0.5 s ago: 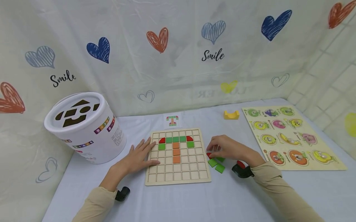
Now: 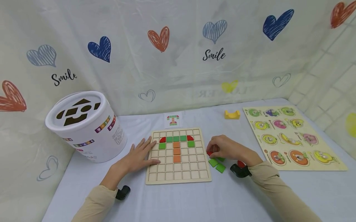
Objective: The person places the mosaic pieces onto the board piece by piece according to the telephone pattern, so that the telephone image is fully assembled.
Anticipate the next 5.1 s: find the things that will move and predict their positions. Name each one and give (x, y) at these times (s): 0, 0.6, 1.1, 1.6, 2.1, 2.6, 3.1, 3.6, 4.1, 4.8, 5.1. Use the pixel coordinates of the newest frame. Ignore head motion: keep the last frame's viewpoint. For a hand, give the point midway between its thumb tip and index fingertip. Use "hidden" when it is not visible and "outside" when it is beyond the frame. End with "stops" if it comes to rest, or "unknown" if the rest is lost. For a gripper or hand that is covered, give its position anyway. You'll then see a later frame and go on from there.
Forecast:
red quarter-circle mosaic piece: (210, 153) (211, 153) (199, 152) (185, 156) (184, 158) stops
right hand: (213, 156) (215, 156) (204, 156) (189, 157) (188, 159) (187, 158) (187, 158) (195, 156) (235, 161) (244, 166) (244, 167)

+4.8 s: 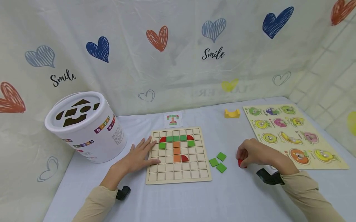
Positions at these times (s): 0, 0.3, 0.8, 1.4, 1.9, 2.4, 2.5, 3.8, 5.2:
red quarter-circle mosaic piece: (240, 163) (240, 163) (220, 150) (173, 155) (169, 160) stops
right hand: (244, 165) (244, 166) (222, 153) (178, 156) (173, 160) (172, 161) (172, 161) (174, 162) (226, 160)

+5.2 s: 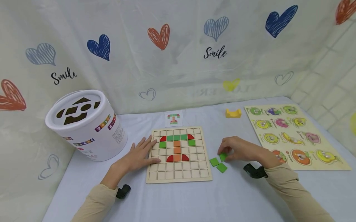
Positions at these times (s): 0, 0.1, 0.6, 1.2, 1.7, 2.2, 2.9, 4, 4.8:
green square mosaic piece: (223, 157) (224, 157) (217, 155) (171, 165) stops
right hand: (227, 160) (227, 160) (221, 156) (174, 165) (173, 165) (172, 166) (175, 167) (216, 165) (219, 165)

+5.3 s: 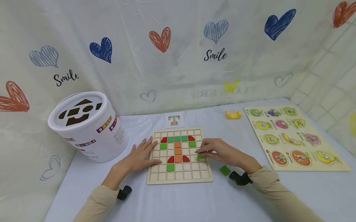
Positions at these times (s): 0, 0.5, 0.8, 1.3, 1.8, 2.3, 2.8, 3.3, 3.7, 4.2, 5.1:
green square mosaic piece: (201, 156) (180, 164) (179, 166) stops
green square mosaic piece: (225, 170) (225, 170) (225, 170) (225, 170) (225, 170) (225, 170) (225, 170) (224, 170) (225, 172) (225, 171) (187, 164)
right hand: (204, 157) (183, 164) (182, 166) (182, 167) (182, 168) (183, 167) (192, 169) (225, 174) (228, 176) (227, 174) (191, 163)

